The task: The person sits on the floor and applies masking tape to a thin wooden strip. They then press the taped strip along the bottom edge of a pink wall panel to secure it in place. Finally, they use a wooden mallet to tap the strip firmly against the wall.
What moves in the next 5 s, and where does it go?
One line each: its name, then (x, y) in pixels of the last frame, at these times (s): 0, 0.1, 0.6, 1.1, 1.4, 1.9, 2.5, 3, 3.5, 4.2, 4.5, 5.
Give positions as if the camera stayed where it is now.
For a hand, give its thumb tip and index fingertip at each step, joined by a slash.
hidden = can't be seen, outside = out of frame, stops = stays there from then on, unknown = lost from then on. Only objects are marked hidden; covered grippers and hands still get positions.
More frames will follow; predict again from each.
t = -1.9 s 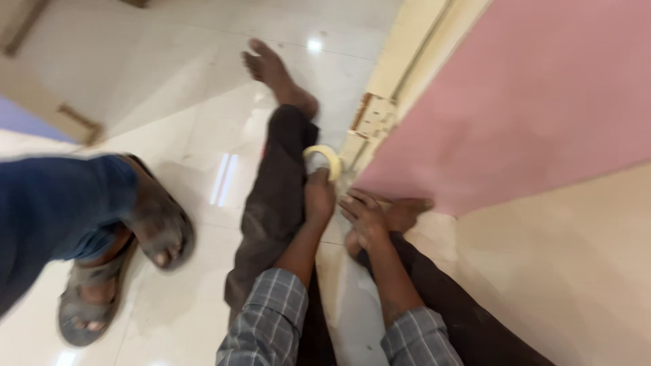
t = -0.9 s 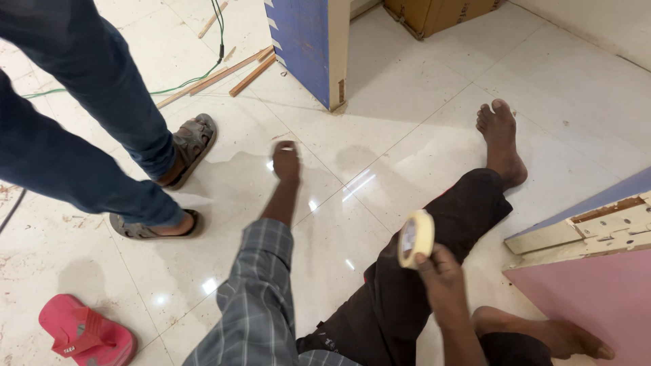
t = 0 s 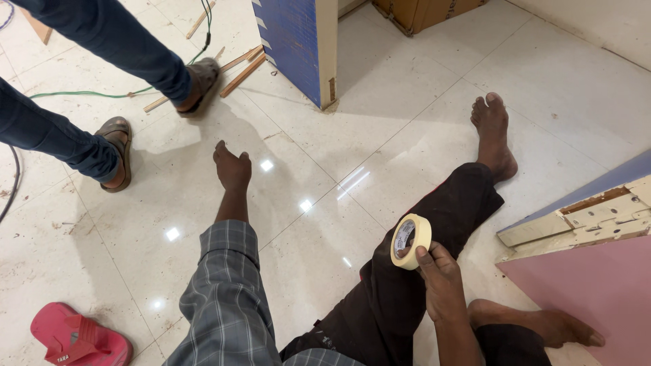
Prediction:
roll of cream masking tape: (410, 242) (408, 227) (418, 212) (438, 195) (507, 251) outside outside (634, 240) (622, 241) outside outside outside
thin wooden strip with white face: hidden hidden hidden (308, 198) (388, 204) (601, 304) (565, 285) (573, 250) (547, 231) (589, 237) (578, 249) outside
left hand: (245, 153)/(222, 141) (255, 146)/(233, 136) (331, 207)/(329, 196) (326, 203)/(327, 198) (414, 215)/(424, 211) (629, 339)/(639, 339) (591, 286)/(575, 274) (621, 237)/(621, 231) (596, 195)/(578, 190) (646, 227)/(632, 214) (618, 250)/(604, 256) (505, 254)/(492, 258)
right hand: (420, 245)/(411, 242) (417, 230)/(409, 228) (425, 212)/(419, 213) (447, 195)/(436, 200) (513, 247)/(506, 246) outside outside (627, 268)/(626, 256) outside/(641, 248) outside outside outside

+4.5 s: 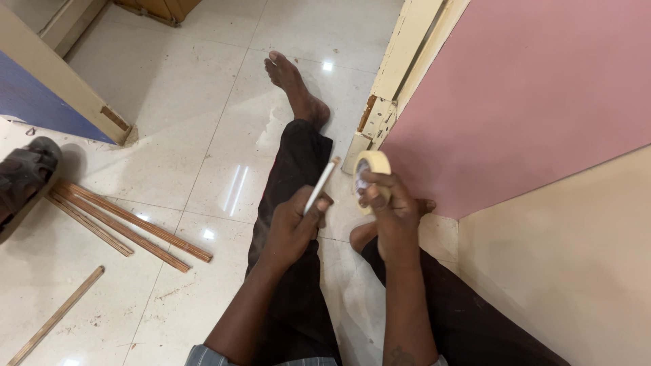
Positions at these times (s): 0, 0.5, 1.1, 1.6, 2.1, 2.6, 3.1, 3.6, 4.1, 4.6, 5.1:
roll of cream masking tape: (371, 179) (391, 191) (387, 209) (387, 221) (395, 262) (381, 291) (424, 275) (420, 300) (423, 299) (415, 315) (410, 315)
thin wooden strip with white face: (303, 216) (363, 241) (320, 236) (331, 247) (339, 258) (336, 271) (339, 297) (323, 315) (329, 317) (318, 341) (310, 342)
left hand: (327, 200)/(330, 208) (267, 247)/(262, 255) (352, 221)/(346, 213) (365, 237)/(363, 224) (366, 246)/(364, 241) (367, 273)/(363, 264) (374, 276)/(379, 249) (382, 296)/(386, 268) (388, 299)/(393, 266) (384, 314)/(390, 290) (377, 318)/(390, 297)
right hand: (366, 188)/(366, 176) (381, 227)/(379, 208) (388, 235)/(401, 198) (377, 256)/(388, 219) (396, 269)/(395, 239) (375, 279)/(361, 258) (428, 273)/(422, 257) (413, 299)/(414, 281) (415, 297)/(423, 284) (409, 310)/(415, 298) (401, 307)/(409, 300)

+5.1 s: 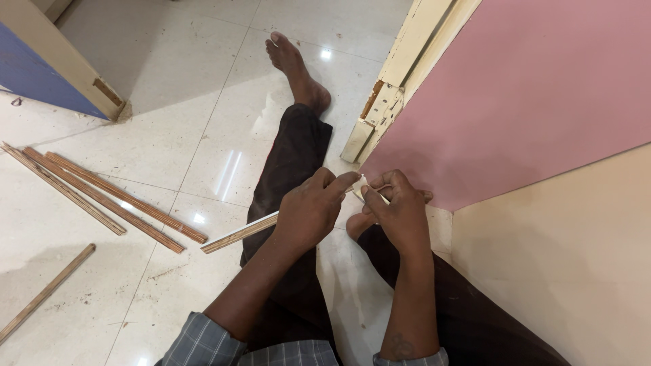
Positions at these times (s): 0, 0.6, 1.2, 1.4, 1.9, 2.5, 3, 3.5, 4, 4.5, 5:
roll of cream masking tape: (372, 196) (364, 196) (350, 202) (348, 200) (337, 200) (322, 194) (324, 194) (328, 209) (327, 212) (334, 207) (342, 204)
thin wooden strip with white face: (283, 215) (274, 219) (257, 217) (256, 216) (246, 220) (236, 230) (234, 251) (237, 221) (238, 218) (254, 224) (269, 225)
left hand: (343, 198)/(354, 177) (339, 192)/(344, 177) (332, 188)/(331, 183) (329, 186)/(332, 177) (318, 188)/(318, 184) (320, 227)/(312, 225) (315, 232)/(308, 233) (301, 181)/(297, 182) (302, 177)/(299, 179) (319, 186)/(312, 182) (320, 196)/(325, 188)
right hand: (364, 187)/(372, 187) (358, 190)/(367, 186) (351, 203)/(349, 193) (348, 200)/(347, 191) (338, 199)/(337, 189) (335, 191)/(329, 174) (333, 186)/(336, 172) (351, 199)/(330, 205) (341, 205)/(326, 217) (341, 200)/(325, 209) (351, 204)/(334, 210)

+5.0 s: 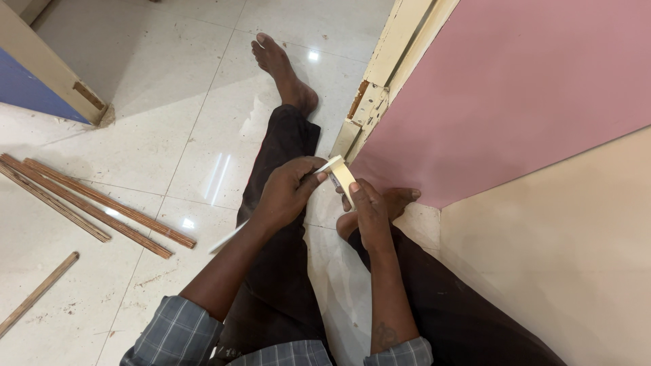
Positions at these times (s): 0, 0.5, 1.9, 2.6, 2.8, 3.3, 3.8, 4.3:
roll of cream masking tape: (345, 184) (349, 192) (361, 202) (359, 209) (346, 208) stops
thin wooden strip with white face: (277, 205) (288, 206) (295, 217) (299, 224) (287, 222) (297, 220) stops
left hand: (325, 175)/(328, 168) (335, 188)/(330, 166) (335, 201)/(328, 186) (336, 206)/(333, 192) (319, 198)/(322, 189) (327, 208)/(327, 187) (319, 196)/(317, 189) (318, 196)/(318, 190)
right hand: (354, 183)/(337, 191) (366, 190)/(348, 197) (379, 207)/(366, 226) (382, 217)/(362, 231) (371, 213)/(348, 227) (369, 207)/(348, 227) (372, 211)/(353, 228) (368, 212)/(352, 234)

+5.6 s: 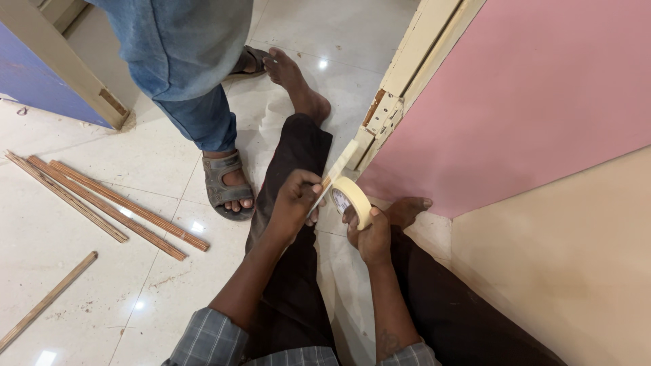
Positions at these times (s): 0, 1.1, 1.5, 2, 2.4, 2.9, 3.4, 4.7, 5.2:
roll of cream masking tape: (351, 202) (352, 197) (360, 197) (356, 196) (332, 192) (327, 190) (336, 184) (316, 190) (313, 191)
thin wooden strip with white face: (309, 211) (304, 201) (311, 205) (310, 204) (301, 178) (299, 173) (315, 162) (291, 172) (291, 168)
left hand: (320, 186)/(319, 182) (313, 187)/(316, 178) (324, 200)/(327, 184) (325, 201)/(324, 189) (300, 184)/(306, 172) (297, 173)/(295, 168) (302, 177)/(310, 161) (282, 182)/(284, 179) (276, 182)/(278, 169)
right hand: (377, 206)/(354, 221) (380, 199)/(359, 217) (387, 199)/(368, 217) (388, 200)/(358, 210) (346, 196)/(331, 197) (347, 189)/(330, 203) (354, 188)/(338, 204) (334, 195)/(319, 195) (334, 192)/(318, 199)

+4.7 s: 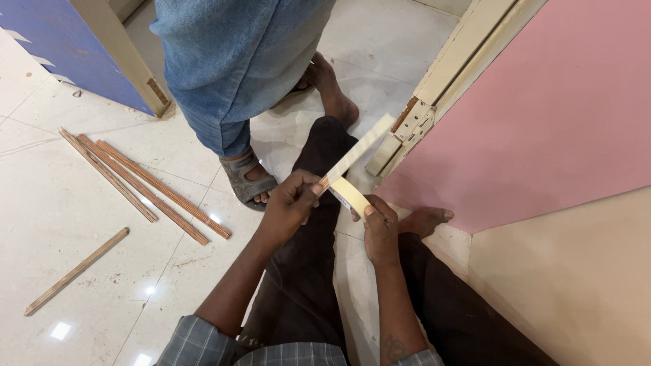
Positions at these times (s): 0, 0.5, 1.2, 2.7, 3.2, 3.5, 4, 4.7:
roll of cream masking tape: (351, 198) (348, 199) (353, 198) (348, 198) (348, 199) (342, 198) (342, 201) (335, 196)
thin wooden strip with white face: (329, 179) (330, 175) (337, 169) (339, 164) (344, 160) (342, 159) (341, 158) (330, 147)
left hand: (320, 189)/(322, 185) (315, 188)/(318, 176) (317, 190)/(324, 175) (315, 189)/(322, 175) (317, 190)/(322, 177) (309, 186)/(313, 174) (315, 188)/(320, 181) (303, 177)/(312, 177)
right hand: (369, 206)/(353, 204) (370, 202)/(352, 208) (377, 205)/(354, 209) (377, 204)/(351, 210) (376, 203)/(350, 212) (366, 201)/(347, 216) (365, 207)/(339, 208) (357, 208)/(336, 217)

